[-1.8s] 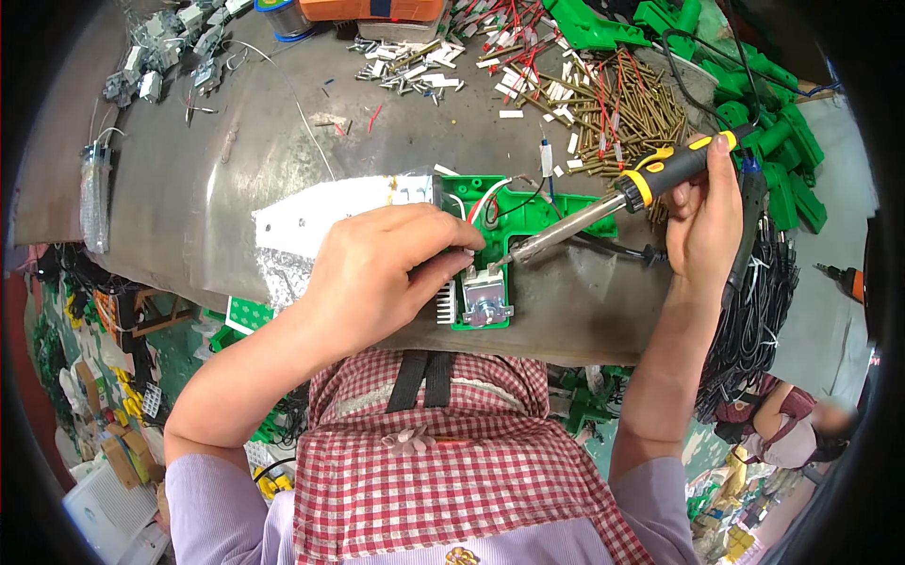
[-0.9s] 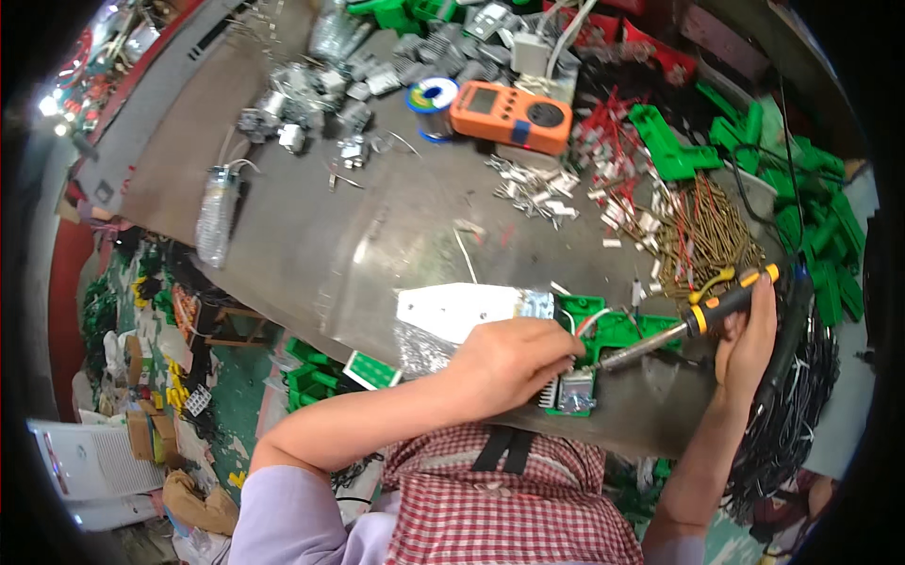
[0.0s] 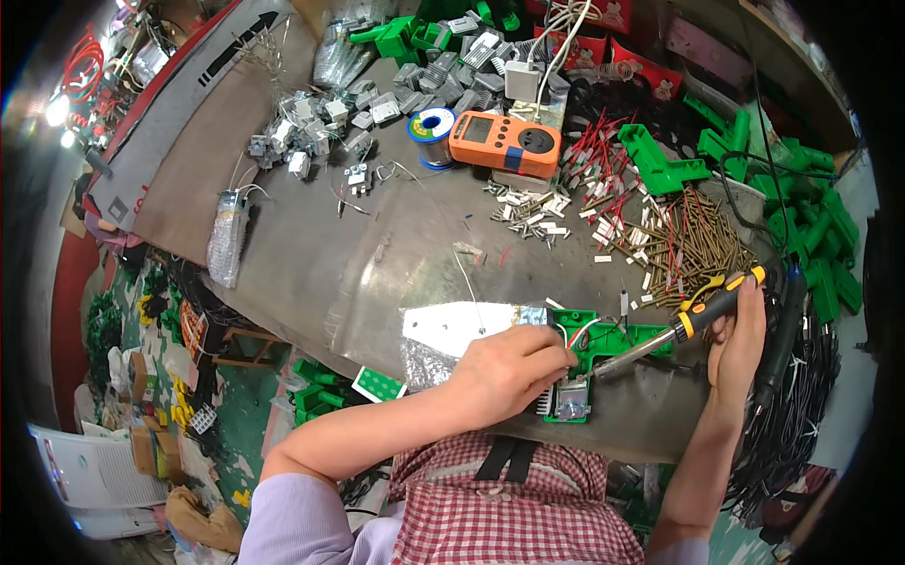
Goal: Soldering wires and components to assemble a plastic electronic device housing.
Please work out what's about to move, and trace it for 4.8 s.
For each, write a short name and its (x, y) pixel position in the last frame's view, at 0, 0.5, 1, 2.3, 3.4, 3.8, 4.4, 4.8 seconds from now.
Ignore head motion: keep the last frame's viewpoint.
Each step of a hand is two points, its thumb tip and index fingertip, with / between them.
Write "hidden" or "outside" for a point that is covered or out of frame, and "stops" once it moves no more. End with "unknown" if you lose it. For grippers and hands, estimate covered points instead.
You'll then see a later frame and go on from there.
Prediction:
thin solder wire: (457, 258) (457, 258) (466, 249) (491, 269) stops
left hand: (560, 374)/(569, 361) (545, 372)/(565, 359) (497, 360)/(509, 352) (537, 373)/(547, 369) (558, 359)/(572, 350) (566, 359)/(588, 345) (563, 363)/(582, 350) (563, 366)/(584, 347)

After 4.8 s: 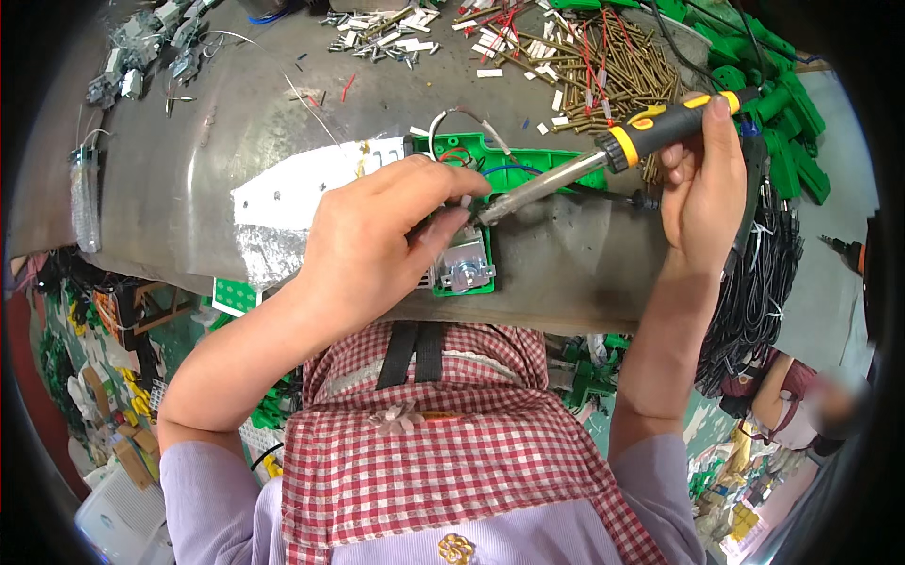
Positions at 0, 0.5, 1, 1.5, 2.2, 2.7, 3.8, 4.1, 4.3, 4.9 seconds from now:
black and yellow soldering iron: (612, 151) (686, 27) outside hidden hidden hidden hidden hidden hidden hidden
left hand: (451, 218)/(475, 187) (451, 226)/(468, 199) (456, 228)/(472, 203) (455, 221)/(473, 198) (444, 230)/(466, 201) (448, 224)/(470, 197) (463, 150)/(477, 109) (449, 169)/(461, 150) (451, 169)/(462, 141) (417, 212)/(445, 190)
right hand: (721, 101)/(682, 102) (785, 80)/(760, 62) outside (502, 154)/(491, 142) (479, 120)/(478, 116) (501, 120)/(493, 116) (497, 136)/(502, 128) (517, 166)/(521, 159) (503, 163)/(504, 155) (504, 160)/(503, 133)

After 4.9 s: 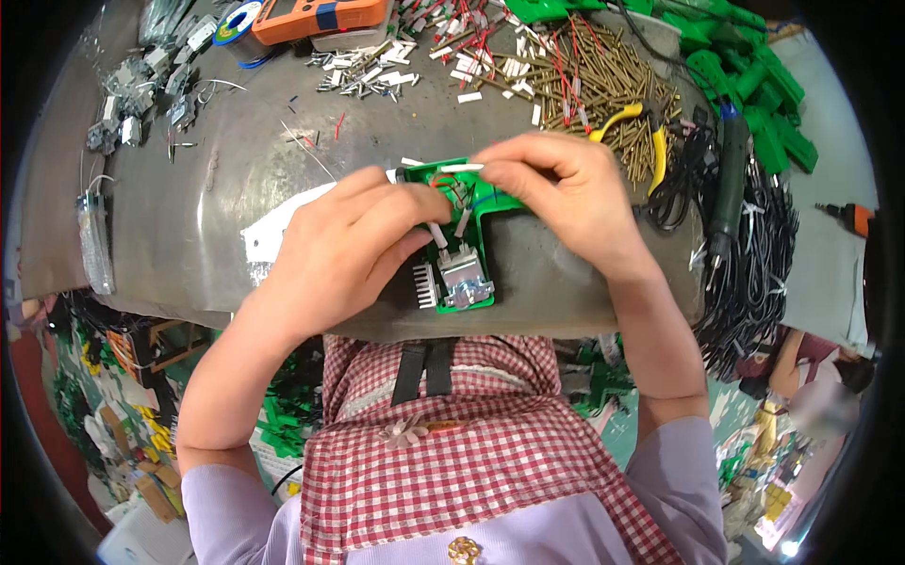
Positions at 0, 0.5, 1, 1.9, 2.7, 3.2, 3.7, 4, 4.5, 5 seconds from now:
thin solder wire: (291, 134) (291, 134) (291, 134) (291, 134) (291, 134) (291, 134) (291, 134) (291, 134) (218, 136) (205, 195)
black power cord: (665, 205) (665, 205) (665, 205) (665, 205) (665, 205) (677, 189) (680, 200) (673, 212) (669, 174) (669, 174)
left hand: (415, 237)/(438, 216) (420, 245)/(436, 236) (439, 240)/(448, 229) (426, 243)/(438, 229) (451, 267)/(462, 244) (483, 219)/(523, 195) (492, 300)/(531, 242) (489, 299)/(518, 246) (305, 193)/(296, 162) (452, 328)/(457, 282)
right hand: (489, 181)/(486, 155) (454, 310)/(474, 244) (452, 322)/(473, 254) (451, 323)/(475, 254) (548, 271)/(573, 224) (592, 211)/(596, 185) (619, 245)/(606, 211) (556, 244)/(534, 212) (536, 241)/(544, 225) (502, 174)/(503, 147)

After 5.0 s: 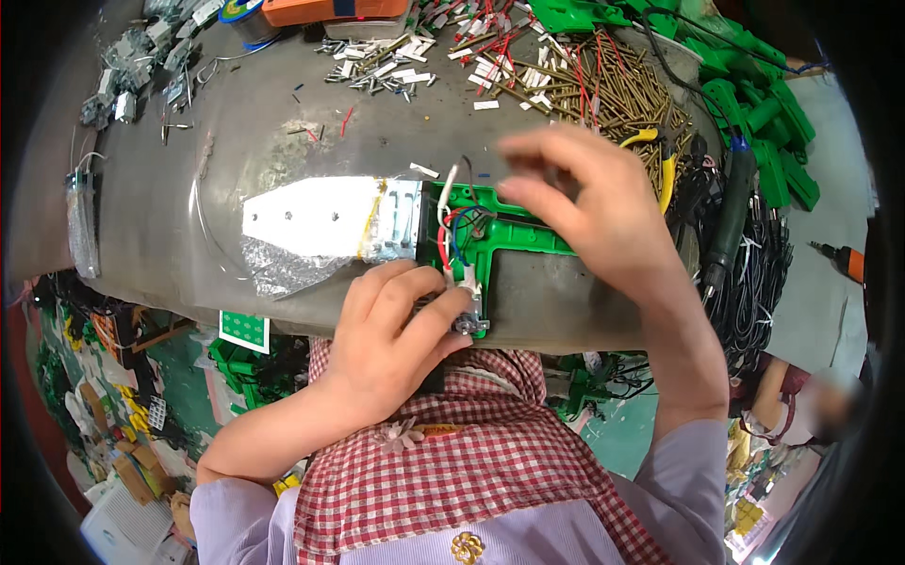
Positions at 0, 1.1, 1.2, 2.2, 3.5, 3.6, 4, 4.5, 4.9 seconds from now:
left hand: (447, 340)/(458, 297) (448, 337)/(467, 303) (447, 337)/(466, 302) (452, 322)/(461, 268) (443, 317)/(456, 261) stops
right hand: (515, 192)/(518, 164) (462, 251)/(458, 231) (459, 252)/(455, 233) (463, 232)/(458, 223) (515, 251)/(515, 221) (493, 253)/(499, 230) (455, 227)/(458, 187) (463, 221)/(463, 192) (461, 228)/(459, 167)

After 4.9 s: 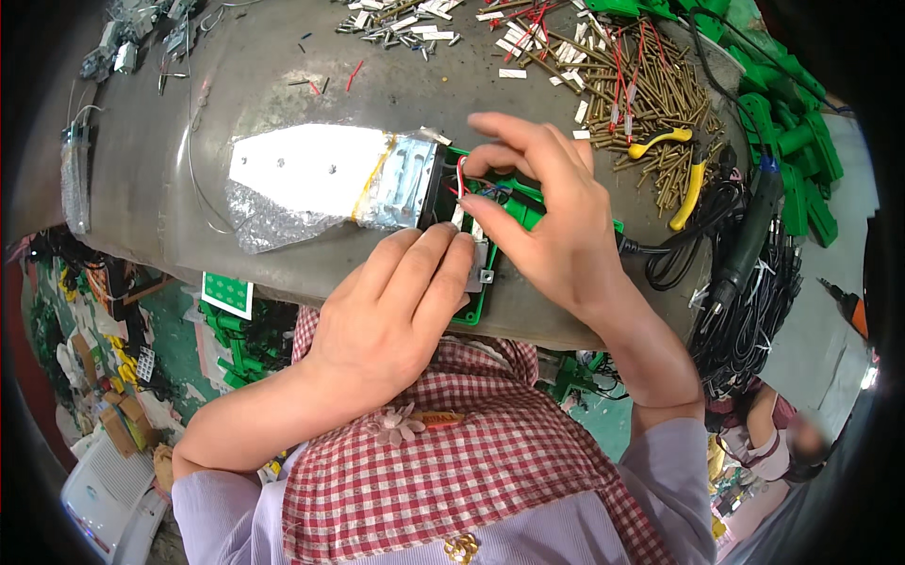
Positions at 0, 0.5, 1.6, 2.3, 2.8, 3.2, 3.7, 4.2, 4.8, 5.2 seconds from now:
green plastic housing cover: (618, 6) (618, 6) (618, 6) (618, 6) (618, 6) (618, 6) (618, 6) (618, 6) outside (606, 85)
right hand: (471, 204)/(477, 138) (474, 193)/(467, 128) (497, 198)/(491, 136) (469, 199)/(466, 171) (473, 198)/(470, 181) (487, 235)/(465, 223) (513, 216)/(504, 192) (473, 253)/(477, 227) (644, 6)/outside (640, 126)/(663, 79)

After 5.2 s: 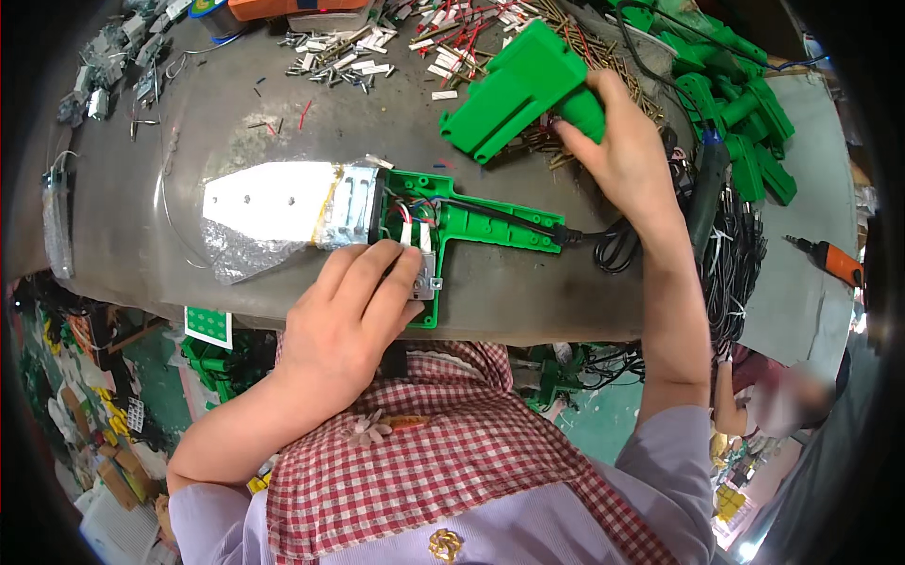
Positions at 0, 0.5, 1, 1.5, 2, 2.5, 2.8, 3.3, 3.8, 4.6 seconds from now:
green housing base with heating plate and wiring: (396, 212) (392, 208) (412, 200) (404, 196) (403, 197) (398, 198) (392, 199) (367, 209) (365, 226) (381, 224)
green plastic housing cover: (526, 92) (675, 244) (505, 273) (429, 244) (411, 237) (409, 239) (440, 251) (423, 264) (420, 239) (431, 242)
left hand: (402, 311)/(418, 255) (396, 304)/(410, 248) (391, 305)/(394, 241) (379, 314)/(379, 201) (381, 318)/(378, 201) (377, 323)/(365, 220) (500, 284)/(500, 141) (476, 239)/(488, 152) (415, 218)/(400, 173) (293, 90)/(306, 70)
right hand: (569, 124)/(587, 76) (606, 253)/(602, 170) (513, 263)/(518, 202) (492, 241)/(496, 184) (422, 278)/(445, 152) (404, 268)/(436, 147) (439, 232)/(449, 164) (479, 236)/(489, 192) (464, 214)/(483, 180) (395, 81)/(394, 72)

